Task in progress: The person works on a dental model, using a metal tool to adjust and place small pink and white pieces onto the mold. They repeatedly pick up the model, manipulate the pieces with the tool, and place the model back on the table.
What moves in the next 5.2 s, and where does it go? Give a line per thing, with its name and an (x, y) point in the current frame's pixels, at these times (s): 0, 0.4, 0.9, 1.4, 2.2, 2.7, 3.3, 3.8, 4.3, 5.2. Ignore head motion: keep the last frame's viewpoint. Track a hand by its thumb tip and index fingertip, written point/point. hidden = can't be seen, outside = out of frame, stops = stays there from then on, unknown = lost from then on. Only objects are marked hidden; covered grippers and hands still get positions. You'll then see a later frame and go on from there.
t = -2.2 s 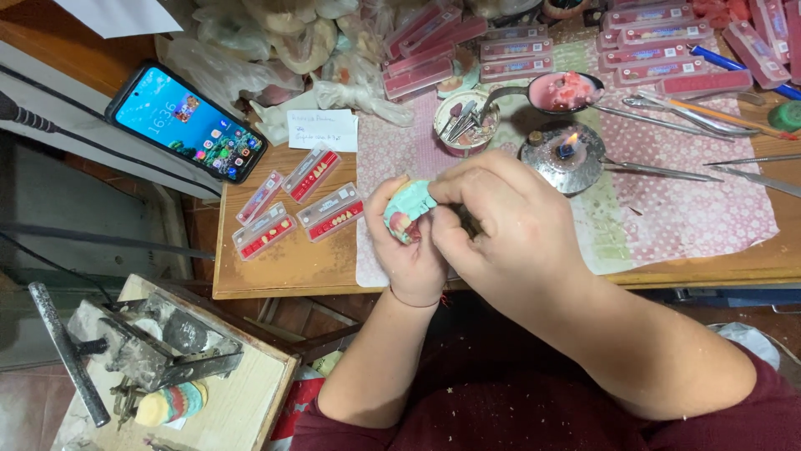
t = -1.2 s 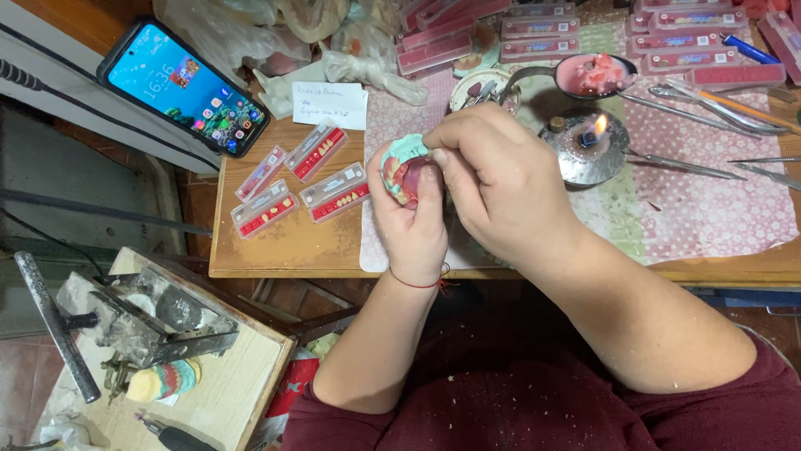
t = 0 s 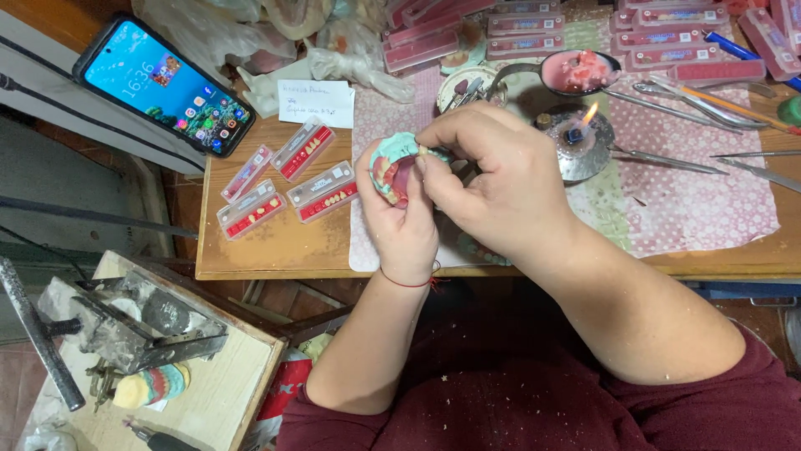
dental model on brass articulator: (417, 185) (415, 185) (412, 186) (440, 201) (484, 223) (516, 245) (503, 241) stops
left hand: (414, 167)/(384, 145) (416, 169)/(386, 146) (411, 167)/(384, 144) (412, 157)/(392, 143) (479, 195)/(457, 136) (463, 352)/(506, 191) (519, 269)/(499, 199) (515, 270)/(497, 201) (517, 270)/(495, 196) (518, 271)/(502, 197)
right hand: (426, 154)/(423, 150) (426, 154)/(422, 150) (417, 156)/(416, 141) (532, 205)/(496, 154) (514, 309)/(546, 179) (527, 310)/(552, 199) (529, 289)/(531, 242) (525, 284)/(524, 238) (517, 281)/(540, 237) (520, 278)/(536, 235)

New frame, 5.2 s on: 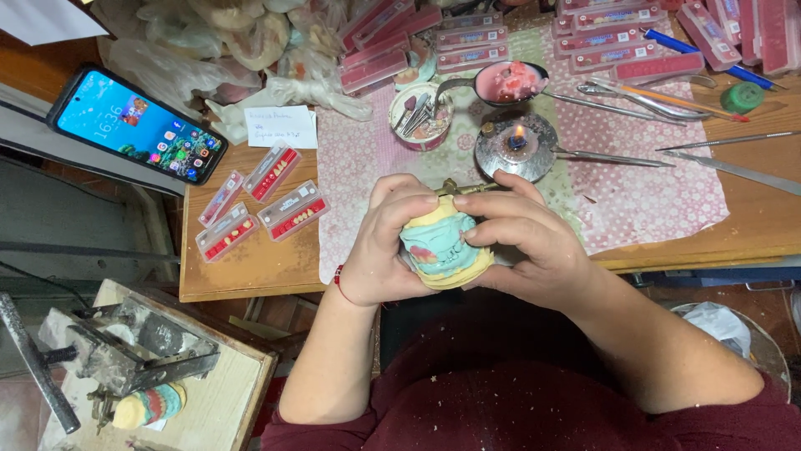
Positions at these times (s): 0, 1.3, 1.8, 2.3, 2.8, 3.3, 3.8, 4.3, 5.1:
dental model on brass articulator: (443, 242) (441, 229) (434, 230) (433, 228) (433, 242) (434, 236) (416, 255) (409, 178) (410, 172)
left hand: (464, 272)/(435, 204) (465, 269)/(434, 189) (453, 265)/(431, 190) (452, 272)/(415, 191) (454, 279)/(406, 212) (446, 308)/(408, 214) (350, 300)/(418, 209) (352, 106)/(413, 120) (427, 251)/(414, 234)
right hand: (465, 280)/(474, 237) (462, 264)/(482, 207) (458, 258)/(466, 212) (465, 272)/(509, 176) (451, 294)/(503, 224) (437, 292)/(471, 184) (439, 311)/(444, 205) (437, 266)/(439, 188) (628, 165)/(621, 172)

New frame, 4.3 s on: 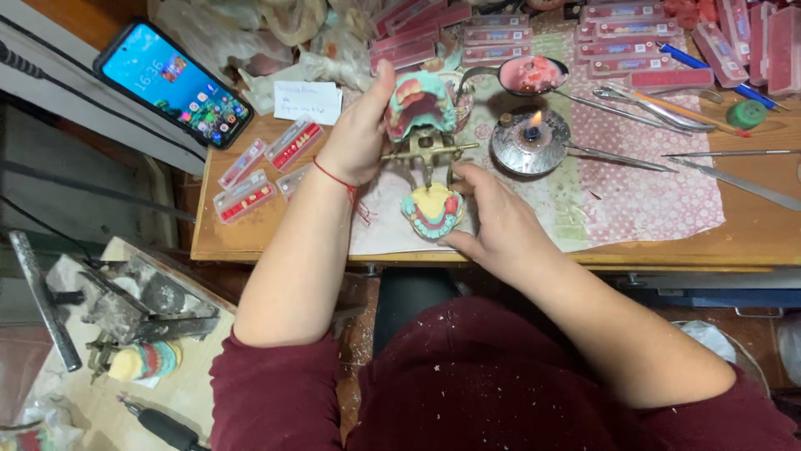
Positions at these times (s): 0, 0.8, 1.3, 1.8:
metal wax spatula: (622, 158) (619, 163) (605, 156) (602, 174)
left hand: (387, 74)/(440, 94) (437, 225)/(427, 207) stops
right hand: (444, 243)/(454, 167) (633, 164)/(626, 170) (581, 155)/(584, 144) (572, 165)/(576, 150)

